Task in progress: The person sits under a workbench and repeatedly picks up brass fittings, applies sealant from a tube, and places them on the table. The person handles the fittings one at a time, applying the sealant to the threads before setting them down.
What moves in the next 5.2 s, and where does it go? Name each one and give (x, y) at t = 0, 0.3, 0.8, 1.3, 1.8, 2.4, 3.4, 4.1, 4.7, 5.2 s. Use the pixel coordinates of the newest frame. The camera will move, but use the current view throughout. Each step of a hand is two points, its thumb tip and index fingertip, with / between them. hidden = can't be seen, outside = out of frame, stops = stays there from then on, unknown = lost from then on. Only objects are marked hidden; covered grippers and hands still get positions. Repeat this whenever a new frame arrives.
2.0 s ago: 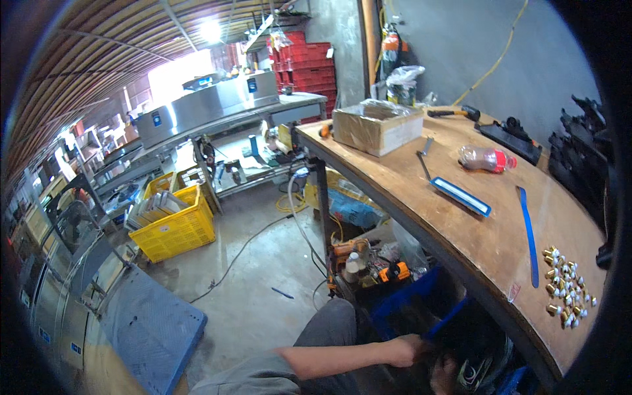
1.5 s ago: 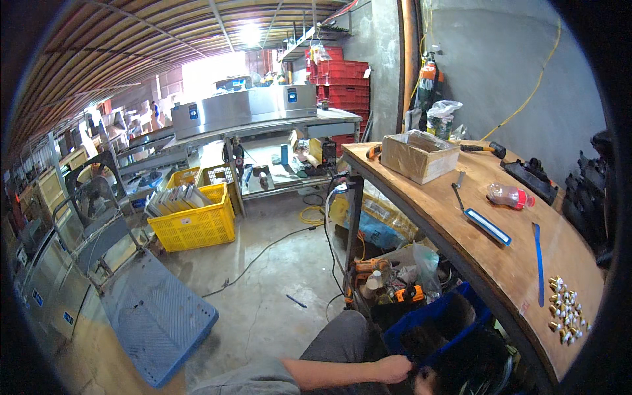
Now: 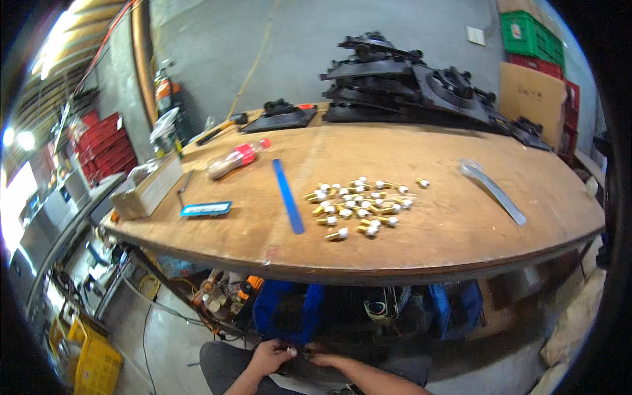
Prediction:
brass fitting with ragged white tape: (289, 351) (302, 270) (307, 229) stops
roll of thread seal tape: (308, 352) (310, 361) (306, 358) (322, 337) (321, 337) (318, 337) (319, 349) (316, 347) (319, 345) (322, 345)
left hand: (294, 353)/(290, 350) (314, 274)/(299, 261) (298, 238)/(289, 213) (276, 324)/(272, 316) (294, 323)/(296, 314) (290, 324)/(292, 311) (304, 350)/(302, 341) (300, 346)/(298, 339) (300, 345)/(295, 336) (305, 355)/(299, 337)
right hand: (303, 356)/(304, 353) (312, 364)/(311, 360) (306, 362)/(305, 359) (318, 339)/(319, 337) (318, 339)/(318, 336) (312, 338)/(314, 336) (311, 351)/(306, 343) (307, 349)/(305, 332) (314, 345)/(309, 338) (309, 347)/(306, 340)

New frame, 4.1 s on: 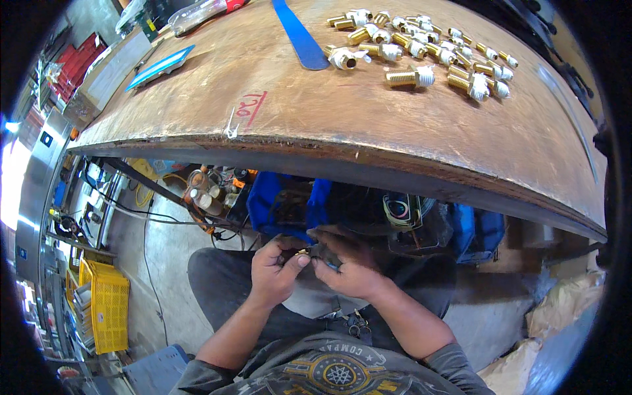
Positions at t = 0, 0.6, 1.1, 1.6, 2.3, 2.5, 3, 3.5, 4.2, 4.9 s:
brass threaded fitting: (302, 253) (303, 248) (311, 258) (312, 256) (311, 248) (310, 240) (309, 242) (309, 249) (312, 253) (305, 243)
left hand: (307, 257)/(304, 247) (307, 254)/(299, 241) (313, 270)/(305, 241) (312, 266)/(309, 242) (306, 248)/(309, 232) (309, 244)/(309, 231) (315, 249)/(309, 237) (318, 254)/(313, 243) (310, 257)/(305, 222) (304, 247)/(310, 235)
right hand: (316, 262)/(313, 236) (324, 254)/(319, 243) (319, 257)/(315, 247) (320, 261)/(317, 252) (318, 259)/(314, 239) (320, 256)/(319, 234) (321, 255)/(322, 239) (322, 252)/(320, 244) (319, 264)/(320, 249) (323, 260)/(327, 240)

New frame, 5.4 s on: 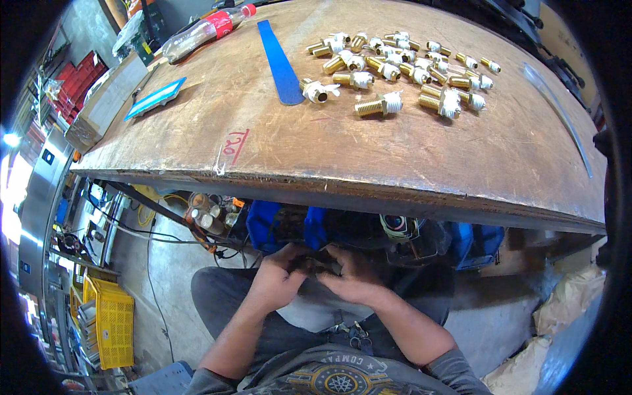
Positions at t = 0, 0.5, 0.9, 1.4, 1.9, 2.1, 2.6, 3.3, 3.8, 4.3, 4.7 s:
brass threaded fitting: (308, 266) (305, 263) (309, 263) (308, 275) (304, 282) (305, 287) (294, 275) (297, 262) (304, 262) (311, 265) (308, 274)
roll of thread seal tape: (328, 266) (325, 267) (327, 266) (328, 271) (323, 285) (325, 290) (324, 288) (325, 283) (326, 274) (329, 273) (327, 280)
left hand: (308, 264)/(310, 252) (303, 265)/(305, 254) (305, 261)/(306, 250) (313, 282)/(308, 266) (294, 277)/(307, 293) (296, 285)/(306, 297) (283, 275)/(294, 282) (298, 266)/(292, 264) (297, 269)/(297, 262) (306, 274)/(301, 267) (300, 276)/(308, 286)
right hand: (318, 274)/(323, 257) (317, 275)/(319, 259) (316, 273)/(322, 263) (310, 274)/(315, 271) (310, 290)/(303, 278) (310, 297)/(299, 275) (313, 299)/(300, 269) (316, 293)/(307, 261) (310, 282)/(311, 260) (312, 275)/(317, 264) (312, 284)/(311, 273)

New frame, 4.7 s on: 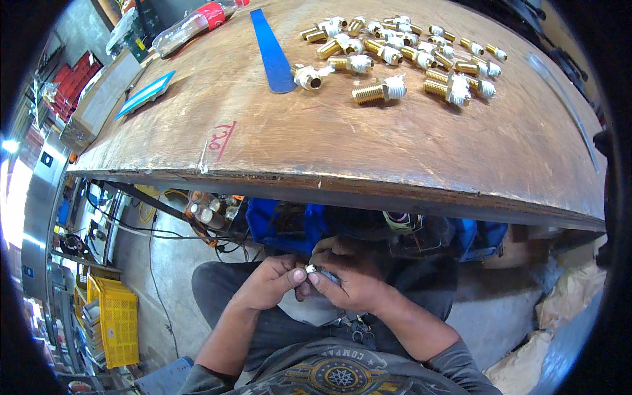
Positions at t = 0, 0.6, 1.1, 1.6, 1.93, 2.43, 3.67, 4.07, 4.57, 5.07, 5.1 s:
brass threaded fitting: (309, 269) (305, 257) (298, 249) (307, 256) (310, 257) (307, 266) (301, 259) (307, 256) (311, 257) stops
roll of thread seal tape: (328, 276) (329, 271) (329, 273) (333, 264) (335, 264) (331, 272) (331, 276) (330, 266) (333, 263) (327, 267) (327, 267)
left hand: (301, 271)/(309, 281) (298, 261)/(302, 269) (295, 253)/(299, 257) (309, 262)/(302, 255) (311, 263)/(305, 255) (295, 258)/(307, 268) (293, 261)/(303, 264) (306, 261)/(304, 258) (313, 265)/(305, 252) (302, 257)/(311, 268) (302, 258)/(311, 269)
right hand: (313, 280)/(312, 268) (320, 273)/(319, 257) (318, 275)/(320, 259) (313, 267)/(320, 260) (316, 263)/(318, 257) (315, 274)/(313, 261) (316, 279)/(318, 259) (314, 268)/(319, 260) (318, 262)/(319, 255) (316, 269)/(316, 254) (316, 270)/(316, 255)

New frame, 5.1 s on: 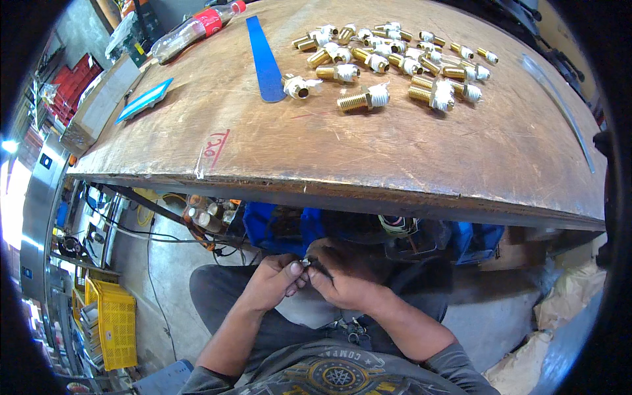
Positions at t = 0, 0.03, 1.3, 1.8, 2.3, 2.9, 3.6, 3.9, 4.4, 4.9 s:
brass threaded fitting: (304, 264) (304, 264) hidden hidden hidden hidden (271, 333) (287, 95) (242, 123) (247, 117)
roll of thread seal tape: (322, 270) (322, 269) hidden hidden hidden hidden (340, 259) (340, 256) (338, 259) (337, 263)
left hand: (297, 260)/(306, 271) (297, 261)/(306, 272) (300, 260)/(301, 250) (365, 237)/(367, 227) (369, 236)/(369, 226) (338, 268)/(338, 259) (334, 342)/(285, 323) (350, 167)/(310, 76) (256, 162)/(238, 110) (236, 139)/(240, 102)
right hand: (310, 272)/(311, 257) (310, 273)/(311, 258) (291, 272)/(301, 265) (310, 261)/(312, 248) (313, 258)/(314, 248) (307, 259)/(307, 252) (334, 262)/(337, 257) (333, 263)/(335, 258) (330, 266)/(333, 259) (330, 271)/(333, 258)

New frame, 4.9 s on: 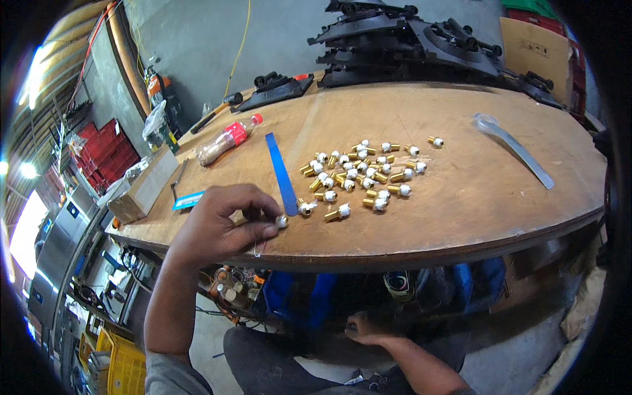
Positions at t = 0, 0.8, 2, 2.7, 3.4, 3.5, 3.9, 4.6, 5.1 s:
roll of thread seal tape: (352, 327) (351, 326) (342, 320) (352, 320) (346, 335) (345, 337) (348, 339) (346, 343) (345, 343)
left hand: (274, 234)/(274, 213) (304, 290)/(304, 283) (313, 330)/(315, 318) (334, 327)/(339, 327) (335, 339)/(334, 316) (333, 341)/(333, 321) (331, 347)/(332, 334) stops
right hand: (345, 333)/(348, 324) (344, 330)/(348, 322) (334, 325)/(335, 318) (346, 313)/(341, 312) (345, 340)/(343, 302) (342, 350)/(341, 305) (343, 359)/(335, 313) (339, 366)/(331, 320) (336, 364)/(329, 318)

